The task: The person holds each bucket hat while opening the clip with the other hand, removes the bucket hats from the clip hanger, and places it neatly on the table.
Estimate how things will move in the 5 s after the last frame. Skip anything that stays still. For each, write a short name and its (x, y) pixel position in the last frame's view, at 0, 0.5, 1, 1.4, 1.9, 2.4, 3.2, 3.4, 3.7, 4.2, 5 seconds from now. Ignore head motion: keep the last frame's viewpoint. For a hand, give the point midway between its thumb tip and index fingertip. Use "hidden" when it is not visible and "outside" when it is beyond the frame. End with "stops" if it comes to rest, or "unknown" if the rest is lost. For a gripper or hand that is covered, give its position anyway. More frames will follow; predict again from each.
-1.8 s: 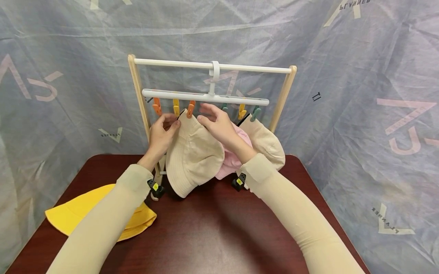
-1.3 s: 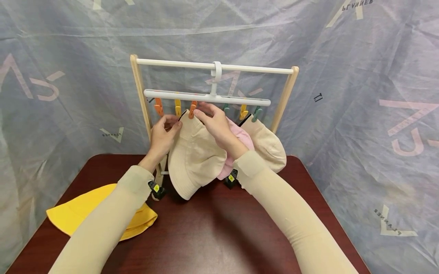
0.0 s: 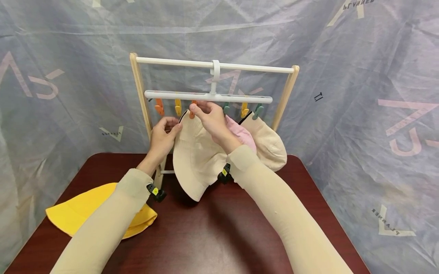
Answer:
beige bucket hat with black lining: (198, 157) (197, 157) (197, 157) (197, 158) (196, 159) (196, 159) (194, 162) (194, 163) (193, 164) stops
left hand: (180, 122) (179, 124) (180, 125) (180, 126) (179, 127) (179, 128) (178, 131) (177, 132) (176, 134) (173, 135) (170, 138)

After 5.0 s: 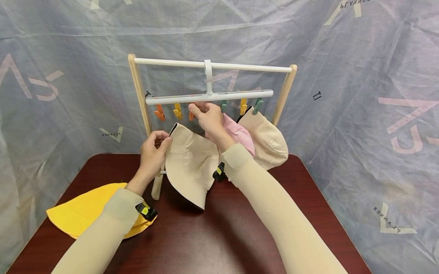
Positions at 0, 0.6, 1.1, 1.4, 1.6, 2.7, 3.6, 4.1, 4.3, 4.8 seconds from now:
beige bucket hat with black lining: (191, 165) (190, 165) (188, 166) (187, 165) (187, 166) (185, 167) stops
white clip hanger with colored clips: (209, 97) (209, 97) (209, 97) (209, 97) (208, 97) (199, 92) stops
left hand: (170, 137) (168, 138) (167, 139) (166, 139) (166, 139) (164, 139) (160, 141) (158, 142) stops
right hand: (190, 104) (190, 104) (191, 104) (190, 104) (191, 103) (197, 113) (220, 141) (221, 157) (220, 162) (216, 172)

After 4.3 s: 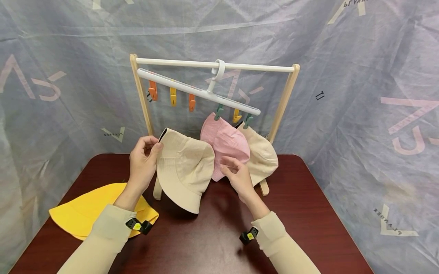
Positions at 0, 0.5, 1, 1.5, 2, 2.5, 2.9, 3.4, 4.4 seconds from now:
beige bucket hat with black lining: (185, 168) (184, 169) (184, 169) (184, 170) (183, 171) (183, 172) (181, 175) (178, 181) (176, 190)
left hand: (159, 143) (158, 144) (158, 144) (158, 145) (154, 147) (149, 151) (144, 156) (136, 168) (131, 187)
right hand: (221, 162) (217, 173) (212, 178) (209, 180) (210, 179) (213, 178) (213, 176) (212, 175) (209, 178)

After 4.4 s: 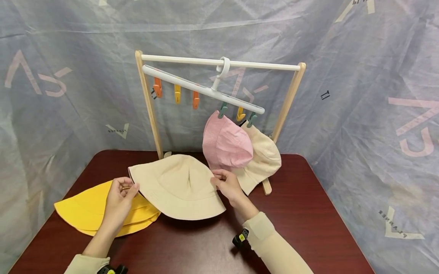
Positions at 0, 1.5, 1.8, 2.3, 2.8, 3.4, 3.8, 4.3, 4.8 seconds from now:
beige bucket hat with black lining: (179, 187) (181, 195) (182, 196) stops
left hand: (135, 184) (140, 198) (141, 199) (142, 201) (140, 196) (145, 198) stops

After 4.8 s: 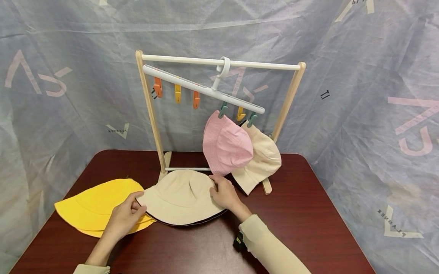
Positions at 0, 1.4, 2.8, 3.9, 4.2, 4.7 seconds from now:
left hand: (145, 200) (145, 200) (154, 183) (176, 161) (182, 155) (193, 139)
right hand: (211, 182) (212, 184) (226, 170) (230, 157) (232, 155) (234, 145)

